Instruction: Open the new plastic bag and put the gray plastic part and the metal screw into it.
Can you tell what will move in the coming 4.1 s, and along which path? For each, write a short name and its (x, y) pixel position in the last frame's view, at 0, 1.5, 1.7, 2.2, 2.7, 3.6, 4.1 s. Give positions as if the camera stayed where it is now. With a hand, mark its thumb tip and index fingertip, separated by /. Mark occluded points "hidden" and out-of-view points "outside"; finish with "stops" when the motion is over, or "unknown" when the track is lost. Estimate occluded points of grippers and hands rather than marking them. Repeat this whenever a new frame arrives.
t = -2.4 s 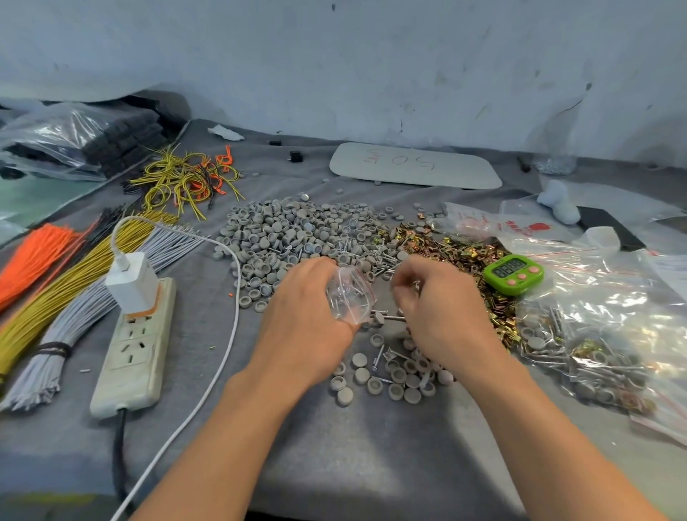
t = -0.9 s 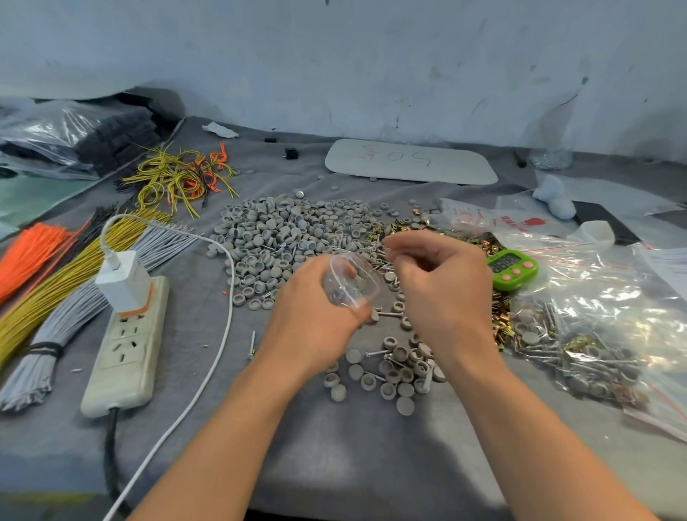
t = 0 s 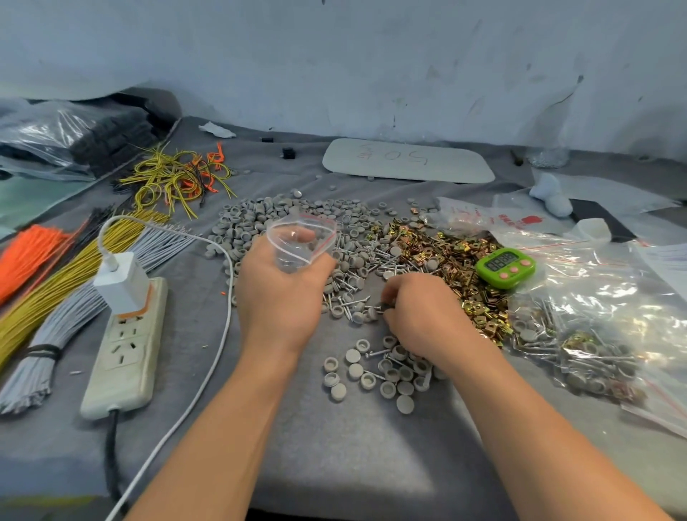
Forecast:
small clear zip bag: (299, 245) (345, 282) (344, 283) (313, 253) (315, 262) (326, 271) (333, 275)
silver metal screw: (377, 307) (359, 265) (359, 268) hidden hidden hidden hidden
silver metal screw: hidden hidden hidden hidden (372, 309) (373, 285) (373, 269)
left hand: (328, 253)/(317, 236) (355, 303)/(343, 271) (354, 300)/(340, 275) (344, 272)/(332, 246) (338, 279)/(324, 257) (341, 295)/(329, 272) (345, 297)/(336, 275)
right hand: (397, 314)/(381, 308) (374, 254)/(366, 253) (375, 255)/(368, 253) (374, 287)/(355, 284) (390, 288)/(382, 294) (392, 289)/(381, 296) (385, 249)/(372, 251)

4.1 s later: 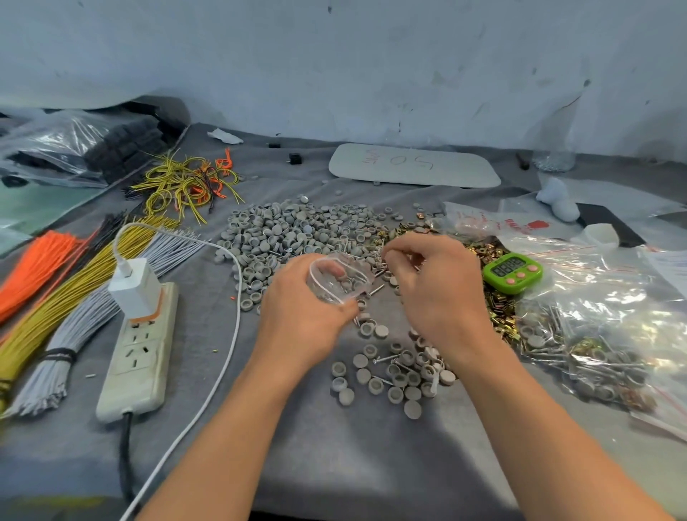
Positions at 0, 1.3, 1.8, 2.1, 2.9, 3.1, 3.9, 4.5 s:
small clear zip bag: (339, 279) (321, 275) (331, 286) (319, 271) (327, 278) (338, 279) (374, 286) (370, 301)
left hand: (351, 301)/(342, 280) (332, 293)/(322, 272) (350, 301)/(342, 273) (335, 293)/(323, 268) (355, 301)/(345, 267) (357, 304)/(354, 267) (324, 274)/(340, 251) (386, 362)/(404, 299)
right hand: (390, 253)/(377, 256) (368, 310)/(370, 314) (340, 277)/(334, 279) (377, 256)/(369, 259) (339, 270)/(336, 276) (357, 264)/(344, 254) (396, 261)/(388, 263) (362, 283)/(362, 284)

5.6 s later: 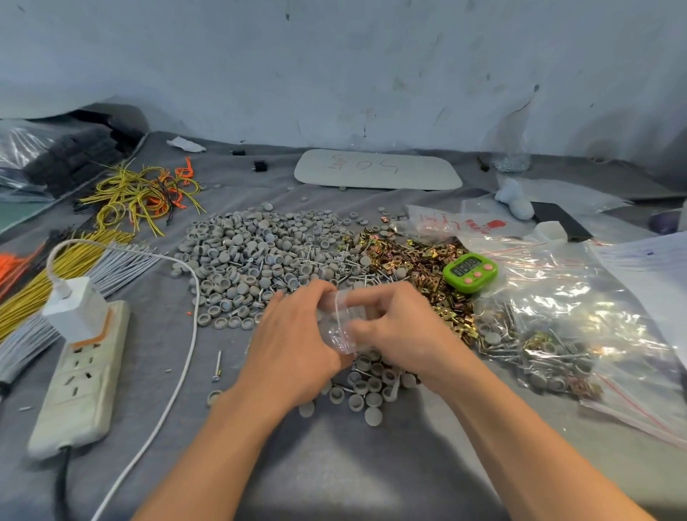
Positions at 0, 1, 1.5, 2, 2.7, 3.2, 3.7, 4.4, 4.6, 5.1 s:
small clear zip bag: (337, 322) (294, 342) (293, 341) (288, 341) (277, 347) (350, 332) (359, 351) (346, 320) (334, 301) (246, 249)
small brass clip: hidden (428, 301) (416, 304) (408, 301) (400, 319) (394, 317) (389, 316) (347, 325) hidden hidden
left hand: (358, 352)/(341, 297) (423, 324)/(414, 290) (409, 311)/(420, 297) (406, 302)/(414, 296) (404, 331)/(408, 315) (367, 297)/(359, 286) (374, 303)/(397, 285) (357, 357)/(349, 246) (349, 333)/(323, 237) (276, 265)/(213, 203)
right hand: (342, 328)/(326, 308) (431, 305)/(430, 302) (416, 319)/(416, 302) (409, 307)/(410, 306) (403, 321)/(408, 329) (420, 279)/(416, 290) (382, 310)/(365, 302) (371, 265)/(344, 284) (358, 254)/(329, 268) (435, 305)/(423, 308)

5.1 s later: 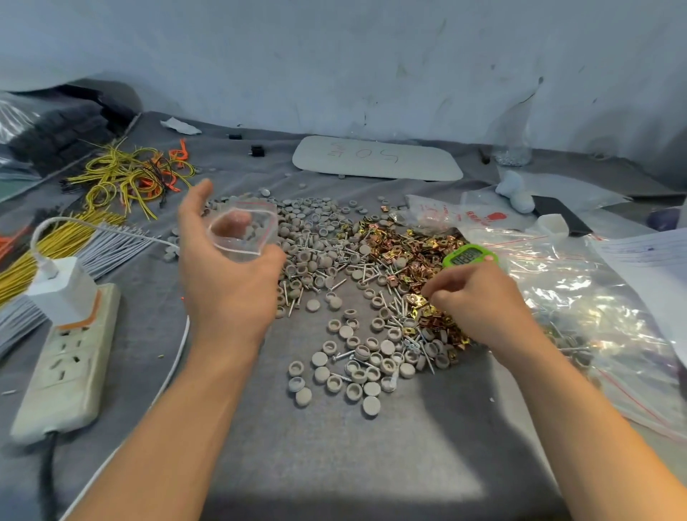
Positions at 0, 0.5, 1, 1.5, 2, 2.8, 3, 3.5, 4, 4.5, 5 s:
small clear zip bag: (243, 231) (249, 320) (261, 323) (258, 323) (337, 316) (313, 304) (317, 288) (334, 290) (345, 294) (347, 298) (338, 286)
small brass clip: hidden (404, 332) (403, 290) (385, 296) (361, 309) hidden hidden hidden hidden hidden hidden
left hand: (274, 249)/(209, 182) (344, 322)/(346, 246) (391, 322)/(391, 261) (393, 300)/(391, 292) (348, 362)/(341, 245) (313, 315)/(331, 286) (330, 300)/(323, 268) (346, 308)/(333, 258) (351, 311)/(344, 260) (359, 313)/(357, 269) (352, 307)/(344, 260)
right hand: (434, 297)/(422, 300) (415, 332)/(399, 332) (407, 296)/(401, 294) (385, 306)/(378, 298) (364, 305)/(369, 312) (313, 310)/(312, 329) (369, 279)/(355, 280) (445, 313)/(434, 318) (401, 299)/(390, 293) (348, 300)/(351, 284) (399, 264)/(387, 261)

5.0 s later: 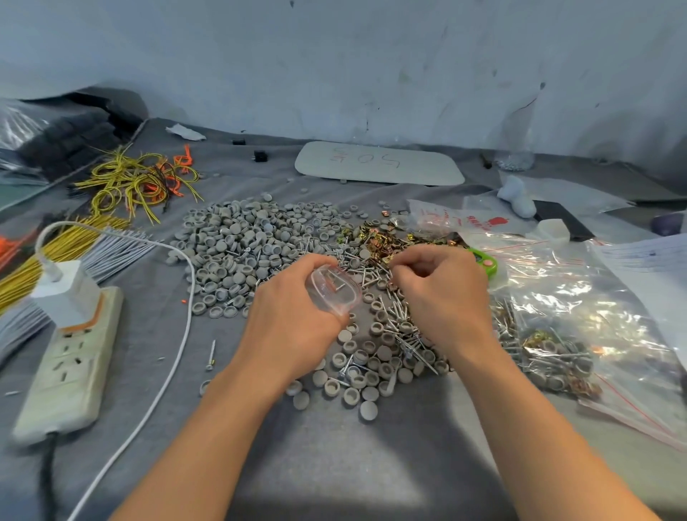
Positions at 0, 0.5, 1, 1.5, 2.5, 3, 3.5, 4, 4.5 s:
small clear zip bag: (334, 290) (334, 290) (341, 292) (334, 300) (336, 290) (347, 298) (338, 295) (320, 281) (325, 302)
small brass clip: hidden (423, 318) (397, 286) hidden hidden hidden hidden hidden hidden
left hand: (347, 311)/(339, 264) (351, 314)/(342, 260) (352, 318)/(345, 262) (350, 316)/(358, 279) (352, 315)/(348, 261) (356, 323)/(356, 271) (357, 307)/(352, 268) (340, 304)/(309, 235) (353, 293)/(310, 232)
right hand: (394, 268)/(383, 265) (444, 323)/(425, 317) (408, 290)/(398, 285) (334, 298)/(316, 298) (437, 325)/(422, 323) (382, 294)/(381, 289) (338, 272)/(334, 262) (346, 253)/(350, 262) (350, 274)/(349, 250)

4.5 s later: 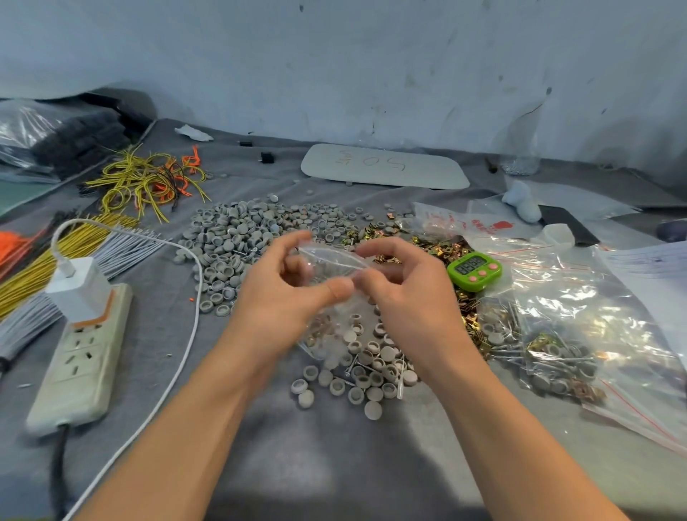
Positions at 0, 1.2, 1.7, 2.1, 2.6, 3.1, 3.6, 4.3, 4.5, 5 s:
small clear zip bag: (331, 301) (341, 310) (341, 318) (344, 318) (349, 312) (345, 310) (344, 312) (360, 257) (381, 257) (533, 298)
left hand: (359, 293)/(317, 232) (344, 272)/(339, 265) (352, 281)/(350, 275) (352, 278)/(352, 273) (339, 257)/(342, 259) (331, 259)/(325, 255) (340, 269)/(343, 271) (352, 295)/(348, 285) (364, 305)/(370, 295) (483, 313)/(496, 325)
right hand: (356, 274)/(355, 251) (354, 266)/(354, 270) (346, 275)/(344, 284) (356, 278)/(355, 280) (372, 269)/(373, 275) (370, 274)/(371, 273) (347, 280)/(349, 275) (381, 275)/(371, 279) (361, 291)/(341, 291) (515, 314)/(507, 297)

